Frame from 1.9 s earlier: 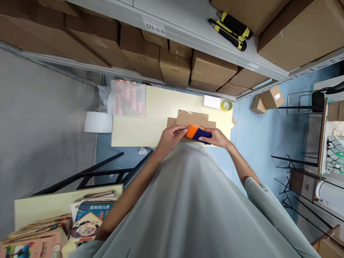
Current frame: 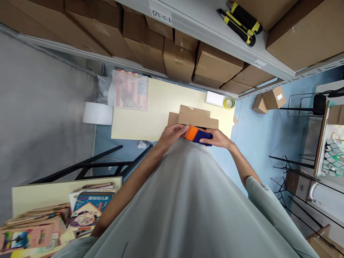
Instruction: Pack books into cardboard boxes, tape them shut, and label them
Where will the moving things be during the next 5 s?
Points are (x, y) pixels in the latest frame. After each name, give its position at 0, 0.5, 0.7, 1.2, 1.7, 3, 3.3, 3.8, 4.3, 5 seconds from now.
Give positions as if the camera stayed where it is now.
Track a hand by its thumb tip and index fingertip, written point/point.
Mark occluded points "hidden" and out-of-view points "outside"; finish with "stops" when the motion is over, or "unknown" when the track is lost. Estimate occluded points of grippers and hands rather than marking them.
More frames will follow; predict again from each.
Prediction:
orange and blue tape dispenser: (198, 136) (198, 136) (199, 137) (198, 136) (198, 138) (199, 139) (210, 137) (204, 129) (202, 126) (202, 127)
left hand: (190, 126)/(187, 132) (190, 127)/(188, 131) (189, 129)/(187, 129) (186, 132)/(186, 133) (188, 128)/(184, 132) (183, 133)/(182, 135) (171, 128)/(170, 128) (170, 124)/(169, 124) (178, 123)/(173, 125) (181, 123)/(176, 130)
right hand: (198, 141)/(204, 140) (198, 142)/(205, 141) (198, 141)/(206, 141) (198, 142)/(207, 141) (199, 143)/(206, 143) (196, 145)/(208, 145) (205, 142)/(216, 143) (200, 133)/(212, 136) (196, 130)/(207, 131) (196, 130)/(208, 132)

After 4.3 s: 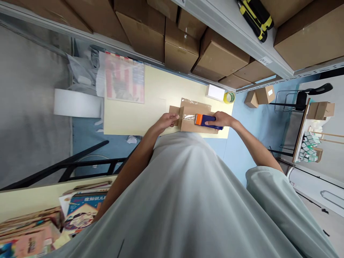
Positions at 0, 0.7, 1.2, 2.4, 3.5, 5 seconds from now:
orange and blue tape dispenser: (208, 121) (207, 122) (207, 122) (231, 127) (234, 128) (224, 125)
left hand: (183, 117)/(177, 119) (185, 117)/(179, 124) (200, 134)/(191, 109) (201, 130)/(193, 111) (203, 129)/(193, 112) (205, 133)/(195, 111)
right hand: (203, 125)/(213, 125) (203, 125)/(213, 126) (201, 125)/(209, 124) (231, 129)/(237, 131) (236, 129)/(240, 132) (226, 127)/(228, 128)

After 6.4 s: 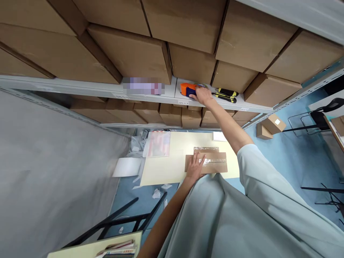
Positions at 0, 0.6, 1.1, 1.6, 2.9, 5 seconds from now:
left hand: (206, 174)/(205, 156) (207, 165)/(203, 155) (205, 160)/(201, 152) (207, 174)/(205, 161) (208, 176)/(207, 162) (198, 159)/(196, 162)

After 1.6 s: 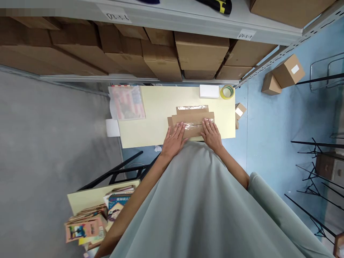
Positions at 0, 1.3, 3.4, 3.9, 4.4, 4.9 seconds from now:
brown cardboard box: (192, 123) (192, 123) (187, 124) (180, 114) (183, 121) (181, 121)
left hand: (187, 138)/(185, 124) (189, 141)/(186, 126) (172, 123)/(172, 126) (148, 124)/(145, 114) (168, 134)/(170, 133) (139, 124)/(140, 112)
right hand: (201, 133)/(201, 121) (202, 135)/(202, 124) (204, 115)/(206, 126) (207, 124)/(209, 122) (206, 128)/(203, 125) (209, 120)/(206, 116)

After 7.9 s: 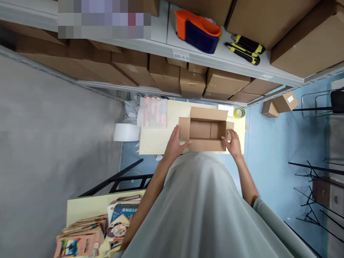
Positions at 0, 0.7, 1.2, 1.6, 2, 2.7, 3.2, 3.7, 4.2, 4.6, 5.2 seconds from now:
striped book in translucent bag: (154, 113) (152, 113) (152, 114) (154, 116) (191, 129) (215, 136) (216, 136) (216, 124) (209, 135) (205, 135) (208, 134)
left hand: (190, 141)/(178, 125) (144, 120)/(141, 116) (146, 121)/(146, 117) (140, 118)/(143, 116) (174, 124)/(174, 129) (202, 130)/(201, 134) (214, 137)/(210, 134) (221, 142)/(214, 134) (199, 129)/(200, 132) (202, 133)/(199, 133) (203, 131)/(204, 134)
right hand: (222, 135)/(226, 129) (159, 121)/(163, 117) (147, 114)/(155, 116) unknown

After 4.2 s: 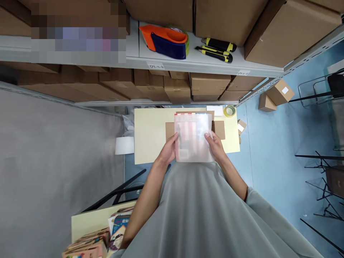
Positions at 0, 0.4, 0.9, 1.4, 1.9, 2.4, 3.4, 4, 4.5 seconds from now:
striped book in translucent bag: (193, 137) (190, 137) (193, 136) (210, 139) (202, 140) (196, 138) (200, 135) (197, 139) (193, 130)
left hand: (180, 132)/(185, 135) (184, 136)/(184, 136) (182, 133)/(188, 137) (196, 132)/(196, 138) (189, 131)/(190, 132) (187, 132)/(184, 132) (194, 142)/(186, 137) (194, 132)/(185, 132) (190, 129)/(186, 130)
right hand: (206, 133)/(201, 133) (209, 131)/(210, 128) (203, 134)/(202, 130) (205, 131)/(194, 143) unknown

